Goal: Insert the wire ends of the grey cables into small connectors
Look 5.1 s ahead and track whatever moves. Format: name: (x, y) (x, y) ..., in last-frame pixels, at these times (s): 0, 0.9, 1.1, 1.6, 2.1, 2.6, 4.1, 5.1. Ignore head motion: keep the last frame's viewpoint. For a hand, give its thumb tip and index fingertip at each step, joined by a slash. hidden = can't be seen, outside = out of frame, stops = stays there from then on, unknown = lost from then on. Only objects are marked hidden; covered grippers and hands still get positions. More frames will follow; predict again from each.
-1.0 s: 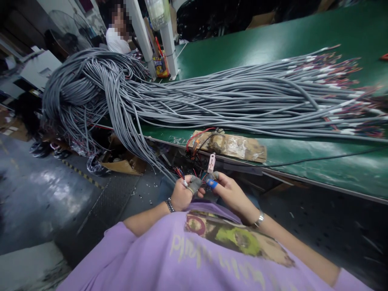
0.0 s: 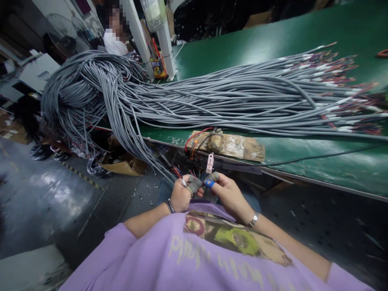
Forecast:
grey cable with coloured wire ends: (184, 183) (184, 184) (185, 185) (181, 182) (187, 174) stops
left hand: (204, 180)/(198, 184) (205, 183)/(199, 186) (206, 184)/(199, 187) (203, 183)/(196, 187) (210, 184)/(204, 186) stops
right hand: (203, 179)/(209, 185) (204, 181)/(205, 181) (202, 181)/(208, 184) (214, 173)/(213, 178) (214, 159)/(211, 169) (211, 155)/(205, 161) (211, 152)/(204, 159) (209, 152)/(204, 159)

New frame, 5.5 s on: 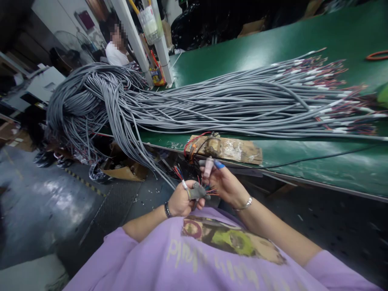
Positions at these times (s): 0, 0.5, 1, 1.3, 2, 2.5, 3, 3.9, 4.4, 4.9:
left hand: (208, 189)/(201, 193) (206, 184)/(201, 187) (207, 184)/(202, 188) (208, 189)/(202, 192) (211, 183)/(204, 189) (206, 185)/(200, 191) (207, 183)/(201, 188) (210, 182)/(204, 188) (205, 185)/(200, 190) (206, 181)/(202, 188)

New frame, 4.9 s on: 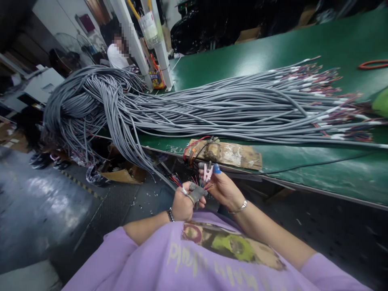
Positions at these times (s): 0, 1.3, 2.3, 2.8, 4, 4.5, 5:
left hand: (206, 186)/(201, 192) (207, 187)/(201, 193) (205, 190)/(199, 196) (212, 199)/(201, 202) (205, 191)/(198, 195) (199, 185)/(193, 189) (198, 186)/(195, 190)
right hand: (213, 164)/(203, 169) (214, 165)/(203, 171) (218, 166)/(204, 173) (202, 188)/(205, 190) (204, 188)/(207, 191) (200, 185)/(203, 187) (211, 181)/(211, 188)

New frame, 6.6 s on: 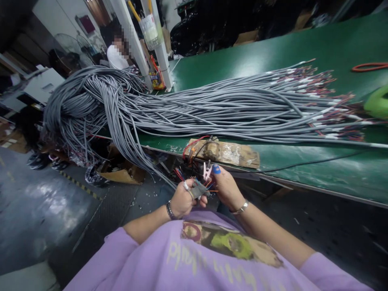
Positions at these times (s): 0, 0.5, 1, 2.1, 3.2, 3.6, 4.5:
grey cable with coloured wire ends: (186, 185) (185, 188) (185, 188) (185, 189) (184, 189) (185, 190) (188, 194)
left hand: (208, 185)/(204, 191) (206, 186)/(201, 191) (206, 186)/(200, 192) (206, 185)/(202, 190) (204, 183)/(199, 188) (203, 184)/(199, 190) (212, 199)/(204, 202)
right hand: (211, 163)/(208, 176) (209, 162)/(203, 169) (211, 161)/(202, 168) (211, 165)/(200, 167) (211, 161)/(201, 170) (212, 161)/(203, 168) (201, 190)/(205, 192)

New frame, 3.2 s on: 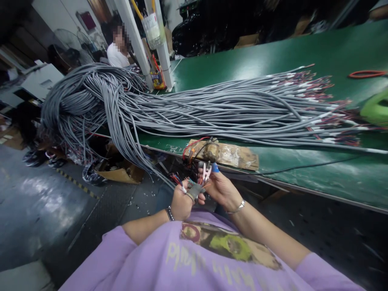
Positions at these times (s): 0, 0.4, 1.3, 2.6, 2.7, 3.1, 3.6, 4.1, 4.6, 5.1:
left hand: (203, 183)/(198, 189) (202, 185)/(197, 190) (210, 200)/(202, 202) (206, 185)/(202, 191) (207, 184)/(202, 191) (204, 187)/(198, 192) (205, 183)/(200, 189) (206, 184)/(199, 189) (201, 187)/(197, 190) (205, 192)/(199, 190)
right hand: (210, 162)/(200, 170) (211, 162)/(202, 168) (200, 191)/(203, 193) unknown

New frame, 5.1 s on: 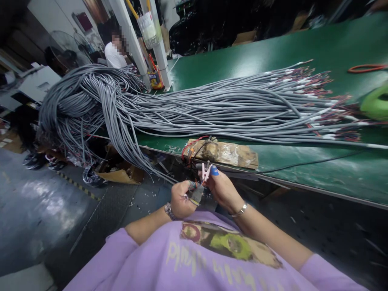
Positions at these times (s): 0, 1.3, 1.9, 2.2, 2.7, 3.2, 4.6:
grey cable with coloured wire ends: (187, 192) (174, 189) (207, 205) (207, 205) (206, 198) (198, 192) (197, 192)
left hand: (205, 192)/(199, 190) (191, 180)/(189, 187) (215, 209)/(216, 205) (221, 212)/(215, 206) (222, 209)/(211, 208) (207, 191)/(203, 197) (210, 195)/(199, 198)
right hand: (211, 166)/(202, 172) (214, 173)/(209, 177) (215, 209)/(212, 200) (211, 200)/(210, 198) (208, 196)/(214, 197) (210, 192)/(215, 196) (210, 183)/(209, 188)

